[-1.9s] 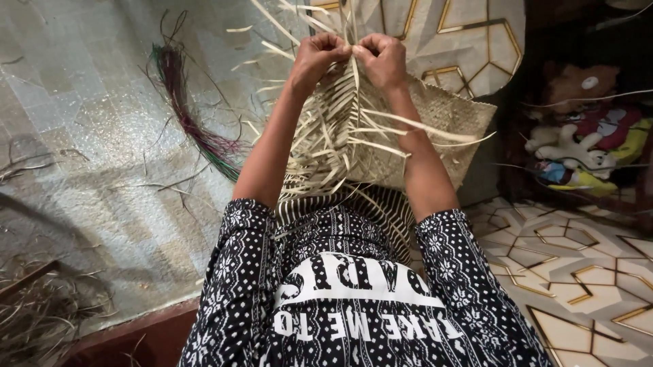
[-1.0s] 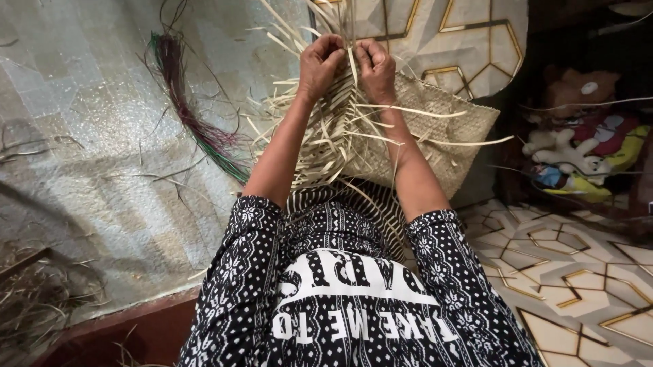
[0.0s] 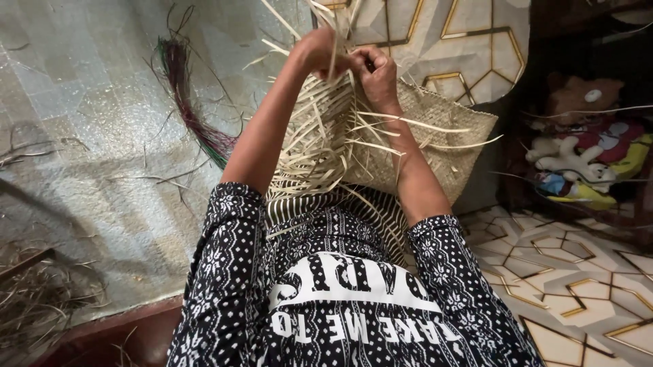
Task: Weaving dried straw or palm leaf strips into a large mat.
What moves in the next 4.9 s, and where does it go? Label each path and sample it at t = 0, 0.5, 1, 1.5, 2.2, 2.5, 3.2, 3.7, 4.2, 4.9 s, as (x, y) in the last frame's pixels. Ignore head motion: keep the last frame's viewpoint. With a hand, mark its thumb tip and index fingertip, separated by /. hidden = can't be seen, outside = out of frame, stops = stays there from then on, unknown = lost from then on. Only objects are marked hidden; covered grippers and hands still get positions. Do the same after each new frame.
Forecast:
left hand: (353, 62)/(336, 69) (344, 57)/(344, 57) (349, 38)/(346, 46) (348, 43)/(348, 51) (352, 54)/(349, 60) (347, 52)/(348, 62) (351, 57)/(357, 57) (348, 69)/(356, 64) (355, 56)/(346, 67) (353, 59)/(358, 57)
right hand: (352, 62)/(351, 56) (349, 62)/(347, 54) (355, 56)/(350, 53) (358, 55)/(353, 54) (361, 51)/(356, 53) (358, 62)/(356, 44) (354, 44)/(352, 38) (352, 54)/(352, 50) (355, 52)/(355, 45) (353, 49)/(355, 42)

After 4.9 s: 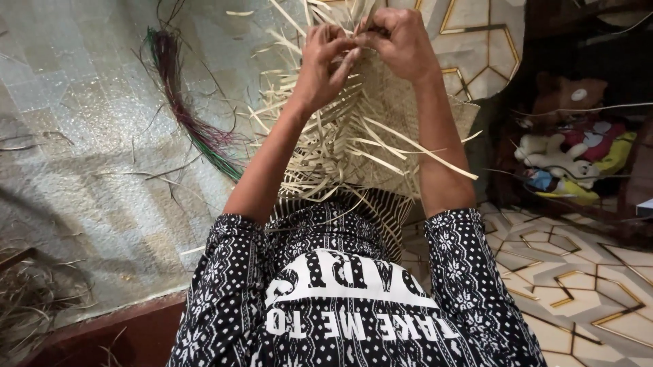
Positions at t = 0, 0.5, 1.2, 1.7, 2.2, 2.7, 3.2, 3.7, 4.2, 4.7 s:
woven straw mat with loose fringe: (367, 120) (366, 117) (367, 119) (368, 115) (367, 115) (366, 118) (366, 117) (366, 112) (391, 118) (410, 160)
left hand: (356, 52)/(361, 49) (360, 45)/(360, 53) (362, 39)/(367, 37) (362, 20)/(362, 26) (365, 27)/(368, 17) (368, 31)/(371, 25) (356, 21)/(347, 13) (301, 27)/(292, 6) (370, 90)/(403, 63) (399, 240)/(395, 241)
right hand: (356, 41)/(359, 34) (364, 30)/(363, 34) (366, 35)/(369, 30) (367, 39)/(373, 38) (370, 34)/(379, 31) (369, 34)/(376, 23) (366, 42)/(363, 36) (375, 30)/(371, 28) (429, 96)/(424, 85) (505, 196)/(502, 167)

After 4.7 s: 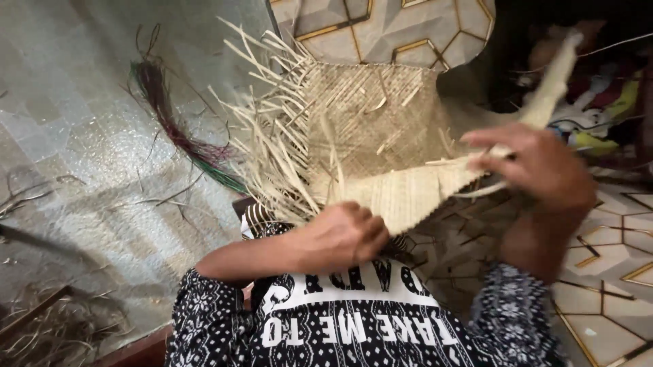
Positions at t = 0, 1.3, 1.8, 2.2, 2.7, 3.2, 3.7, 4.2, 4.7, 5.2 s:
woven straw mat with loose fringe: (372, 148) (373, 121) (379, 92) (381, 90) (383, 92) (383, 91) (377, 91) stops
left hand: (374, 229)/(370, 232) (374, 263)/(364, 270) (278, 176)/(285, 172) (356, 123)/(350, 85) (352, 77)/(327, 38) (340, 55)/(309, 23) outside (309, 0)/(304, 1) (313, 2)/(310, 2) (324, 17)/(324, 16)
right hand: (474, 167)/(469, 138) outside unknown

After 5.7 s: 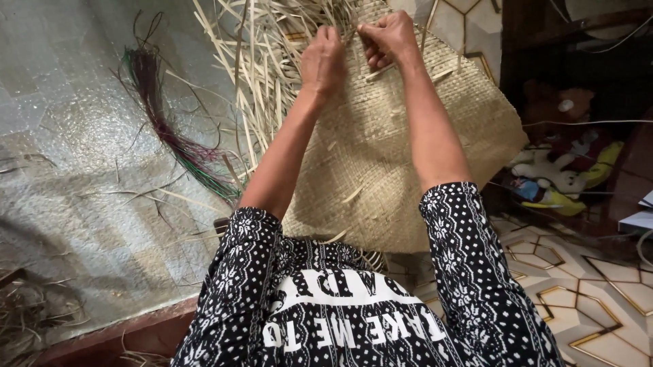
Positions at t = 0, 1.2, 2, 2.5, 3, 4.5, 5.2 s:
woven straw mat with loose fringe: (380, 127) (384, 130) (389, 133) (388, 130) (388, 129) (392, 130) (394, 129)
left hand: (336, 46)/(336, 43) (346, 55)/(349, 36) (341, 58)/(347, 37) (345, 57)/(348, 37) (350, 53)/(358, 47) (363, 39)/(363, 44) (371, 46)/(373, 42)
right hand: (358, 28)/(366, 44) (369, 70)/(367, 60) (381, 78)/(387, 59) (377, 52)/(377, 33) (374, 54)/(369, 39) (379, 36)/(389, 40) (380, 32)/(388, 39)

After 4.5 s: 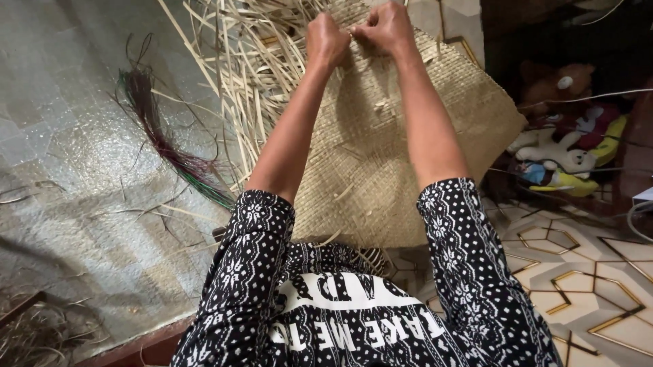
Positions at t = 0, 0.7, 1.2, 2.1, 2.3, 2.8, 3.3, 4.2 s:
left hand: (341, 36)/(341, 41) (348, 42)/(350, 38) (351, 59)/(356, 69) (359, 63)/(355, 72) (363, 45)/(367, 50) (377, 57)/(377, 53) (380, 66)/(381, 69) (382, 90)/(382, 73)
right hand: (357, 31)/(367, 34) (355, 27)/(364, 33) (387, 31)/(380, 23) (376, 58)/(386, 55) (390, 62)/(390, 53) (417, 84)/(412, 67) (415, 81)/(409, 63) (397, 51)/(404, 58)

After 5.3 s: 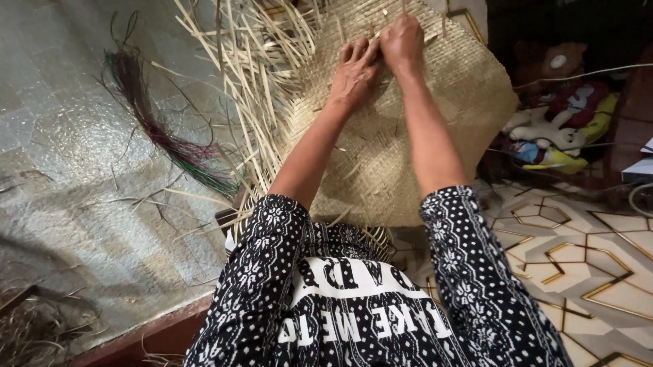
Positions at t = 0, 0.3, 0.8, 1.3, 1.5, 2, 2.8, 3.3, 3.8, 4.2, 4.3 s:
woven straw mat with loose fringe: (383, 107) (385, 109) (386, 107) (386, 108) (385, 103) (385, 110) (392, 115) (398, 116) (391, 119) (385, 118) (386, 119)
left hand: (384, 74)/(386, 57) (385, 74)/(385, 56) (382, 79)/(384, 59) (379, 77)/(382, 51) (386, 74)/(386, 58) (376, 73)/(381, 58) outside outside outside (385, 206)/(385, 211) (352, 153)/(350, 155)
right hand: (392, 29)/(396, 32) (396, 28)/(400, 27) (395, 29)/(397, 24) (397, 23)/outside (386, 30)/(383, 4) (382, 33)/outside (346, 137)/(346, 122) (298, 149)/(298, 130) (300, 149)/(298, 134) (327, 114)/(326, 99) (329, 104)/(329, 94)

